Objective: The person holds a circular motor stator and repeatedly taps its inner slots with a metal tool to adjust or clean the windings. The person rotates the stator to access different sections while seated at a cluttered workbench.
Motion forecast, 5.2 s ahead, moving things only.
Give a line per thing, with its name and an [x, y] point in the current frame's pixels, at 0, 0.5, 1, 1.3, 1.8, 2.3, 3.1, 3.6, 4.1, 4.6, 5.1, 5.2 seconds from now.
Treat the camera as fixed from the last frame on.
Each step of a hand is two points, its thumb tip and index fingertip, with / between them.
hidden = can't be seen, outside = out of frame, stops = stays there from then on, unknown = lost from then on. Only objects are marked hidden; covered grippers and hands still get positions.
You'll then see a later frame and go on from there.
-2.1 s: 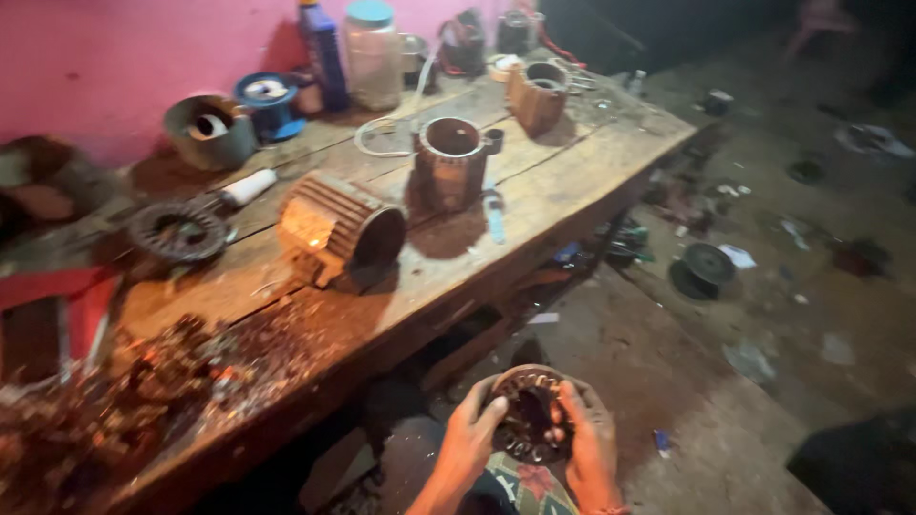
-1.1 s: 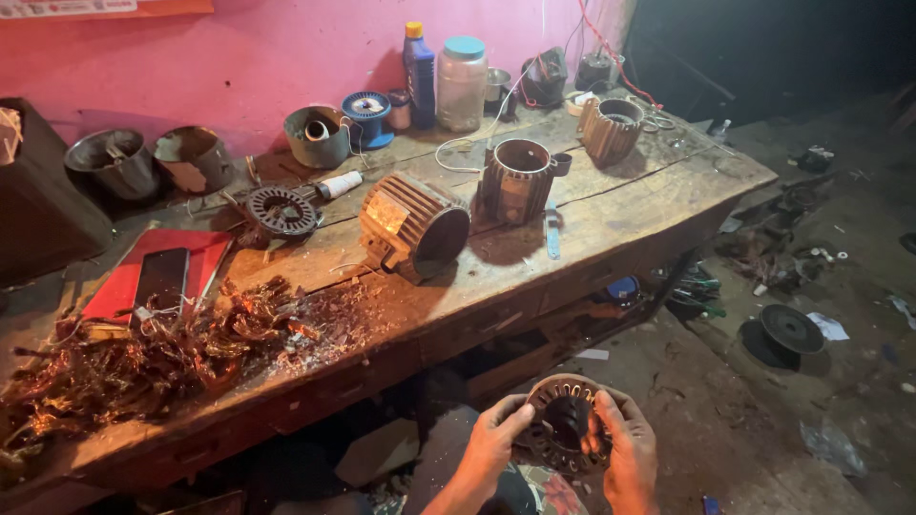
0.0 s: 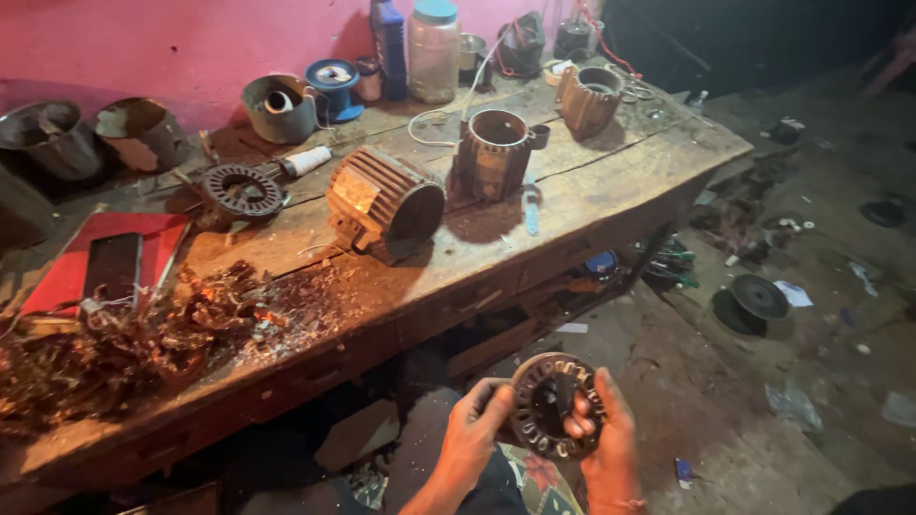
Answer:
left hand: [507, 389]/[521, 391] [516, 421]/[519, 410] [519, 408]/[528, 396] [513, 417]/[520, 408] [507, 411]/[511, 412] [499, 393]/[499, 385] [508, 413]/[516, 396] [519, 423]/[523, 411] [525, 423]/[525, 412] [520, 421]/[525, 394] [520, 418]/[513, 401] [519, 420]/[515, 390]
right hand: [605, 371]/[591, 386] [598, 374]/[583, 399] [606, 375]/[591, 406] [594, 378]/[573, 389] [585, 380]/[566, 393] [617, 373]/[598, 384] [601, 377]/[583, 363] [600, 378]/[567, 373] [592, 379]/[572, 392] [624, 380]/[601, 386] [611, 386]/[593, 390] [611, 385]/[590, 387]

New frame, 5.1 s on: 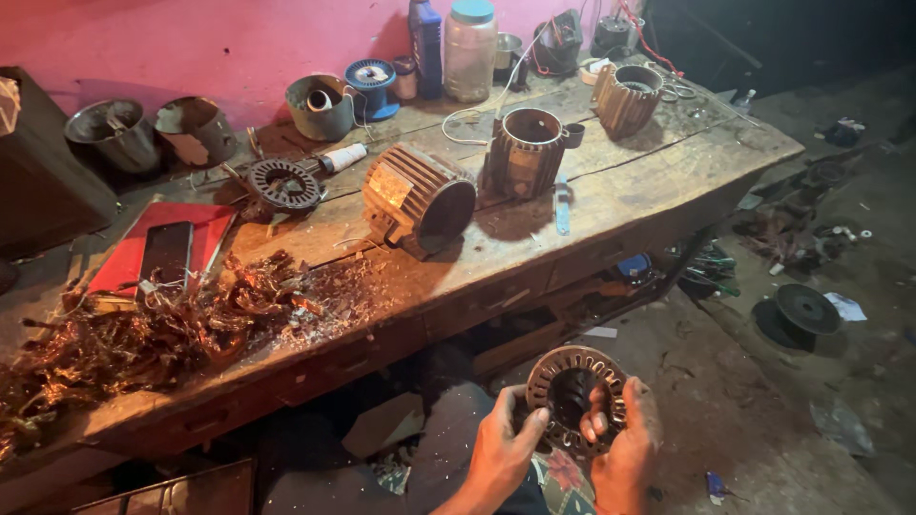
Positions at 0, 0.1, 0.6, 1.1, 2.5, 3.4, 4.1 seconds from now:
left hand: [543, 413]/[536, 396] [541, 415]/[538, 385] [540, 417]/[550, 411] [539, 408]/[540, 398] [542, 418]/[557, 409] [561, 433]/[543, 382] [550, 426]/[534, 384]
right hand: [638, 387]/[619, 389] [637, 385]/[616, 387] [637, 382]/[611, 384] [657, 385]/[630, 384] [649, 386]/[623, 386] [649, 388]/[612, 390] [642, 385]/[614, 390]

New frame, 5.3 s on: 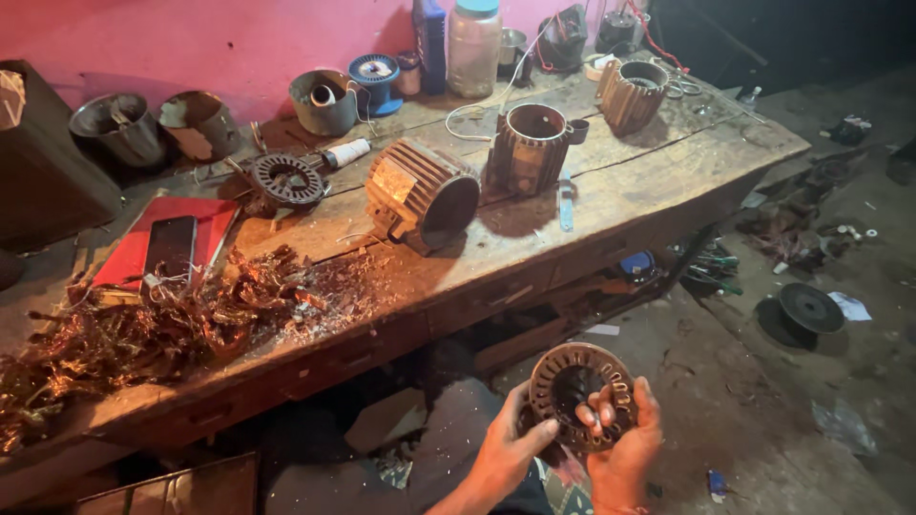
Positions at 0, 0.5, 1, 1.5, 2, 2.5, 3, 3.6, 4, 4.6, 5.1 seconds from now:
round slotted metal motor stator: [581, 396] [579, 394] [576, 395] [566, 394] [574, 396] [588, 397] [586, 396] [588, 399] [590, 394] [570, 394] [531, 381]
left hand: [553, 420]/[544, 379] [556, 429]/[543, 385] [541, 420]/[548, 417] [526, 428]/[534, 406] [529, 431]/[535, 421] [550, 434]/[551, 423] [559, 427]/[555, 413] [562, 432]/[559, 419] [546, 407]/[546, 382] [557, 430]/[529, 372] [503, 389]/[493, 365]
right hand: [646, 384]/[614, 399] [643, 380]/[617, 395] [642, 386]/[615, 395] [637, 384]/[604, 398] [634, 383]/[608, 381] [623, 385]/[607, 378] [620, 388]/[602, 381] [611, 389]/[610, 395] [656, 389]/[624, 390] [629, 383]/[603, 378] [555, 412]/[553, 363]

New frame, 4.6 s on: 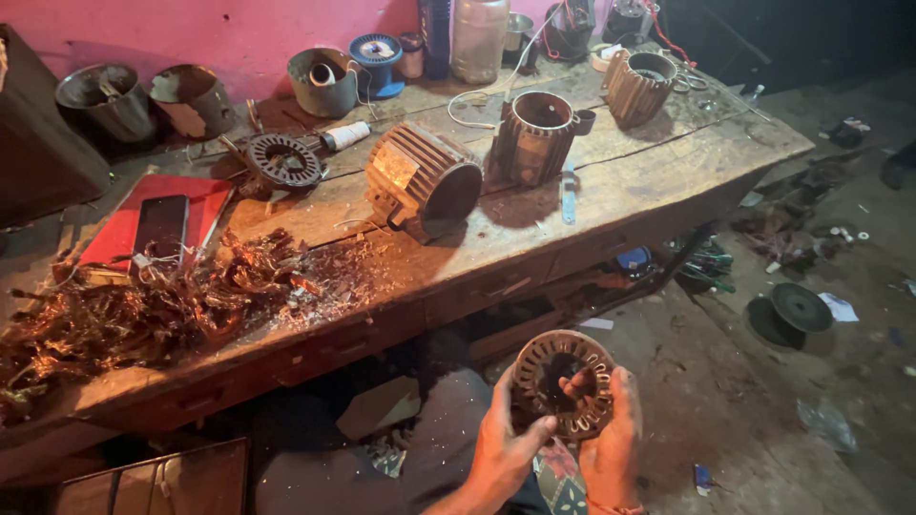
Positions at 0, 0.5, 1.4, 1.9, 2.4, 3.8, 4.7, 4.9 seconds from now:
round slotted metal motor stator: [565, 385] [526, 371] [523, 383] [522, 371] [542, 392] [536, 384] [529, 384] [536, 387]
left hand: [552, 421]/[525, 362] [499, 379]/[489, 355] [497, 384]/[483, 373] [509, 381]/[493, 382] [520, 391]/[507, 393] [526, 404]/[505, 384] [518, 399]/[498, 384] [526, 404]/[506, 387]
right hand: [625, 375]/[598, 370] [551, 403]/[549, 354] [537, 384]/[555, 355] [529, 364]/[546, 332] [561, 414]/[571, 355] [563, 407]/[578, 388] [587, 413]/[599, 378] [569, 407]/[572, 381]

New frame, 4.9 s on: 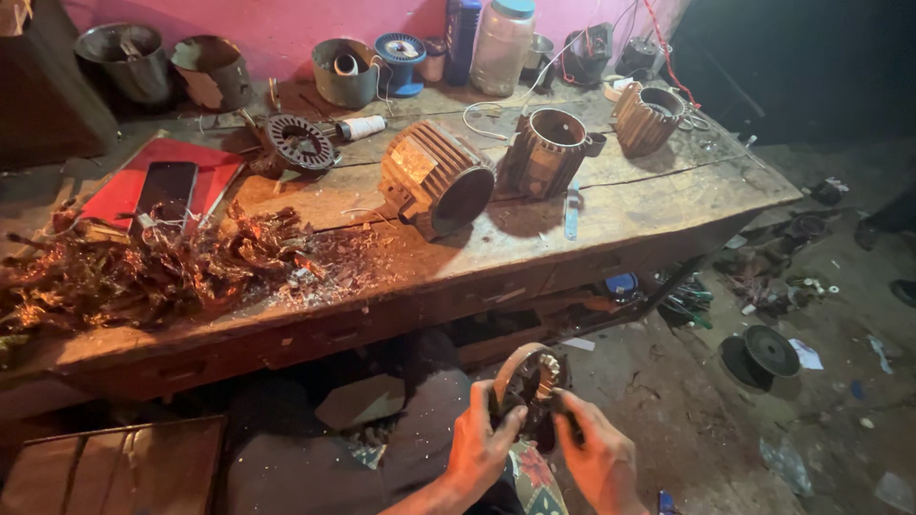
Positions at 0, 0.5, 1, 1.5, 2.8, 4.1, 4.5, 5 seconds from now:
round slotted metal motor stator: [531, 392] [532, 397] [528, 392] [535, 399] [535, 395] [551, 413] stops
left hand: [520, 407]/[502, 390] [520, 411]/[502, 390] [514, 403]/[501, 389] [519, 410]/[509, 392] [503, 395]/[512, 391] [520, 408]/[525, 399] [517, 406]/[521, 396] [529, 414]/[527, 397]
right hand: [560, 415]/[566, 389] [548, 410]/[554, 394] [574, 402]/[568, 383] [569, 406]/[558, 384] [583, 408]/[588, 398] [598, 419]/[578, 405] [596, 412]/[594, 392] [590, 412]/[577, 404]

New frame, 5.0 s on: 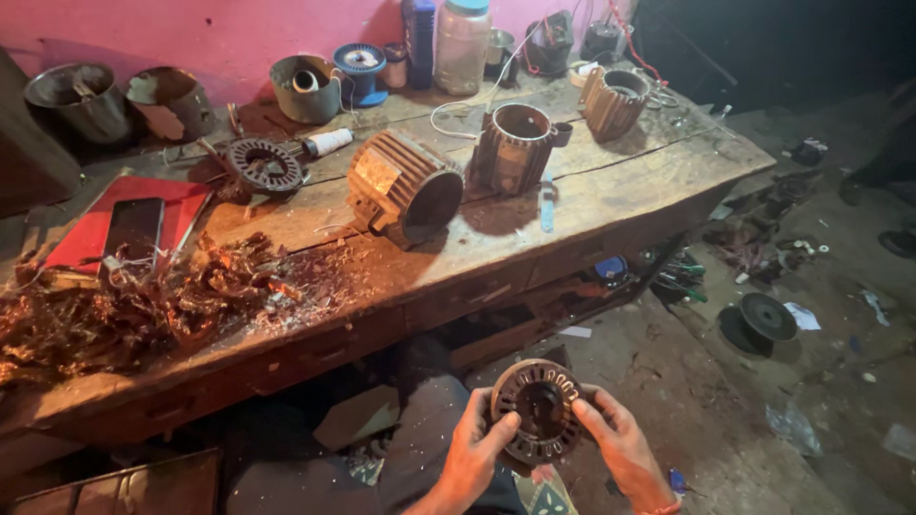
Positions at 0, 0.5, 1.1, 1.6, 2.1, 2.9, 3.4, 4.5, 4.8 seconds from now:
left hand: [515, 413]/[513, 396] [500, 404]/[504, 394] [490, 397]/[503, 392] [494, 397]/[512, 393] [509, 410]/[504, 391] [519, 417]/[512, 395] [497, 404]/[511, 394] stops
right hand: [579, 403]/[566, 396] [575, 403]/[557, 409] [578, 416]/[565, 407] [574, 410]/[567, 404] [578, 403]/[562, 388] [576, 408]/[558, 393] [589, 414]/[571, 407] [574, 407]/[571, 391] [609, 395]/[617, 352]

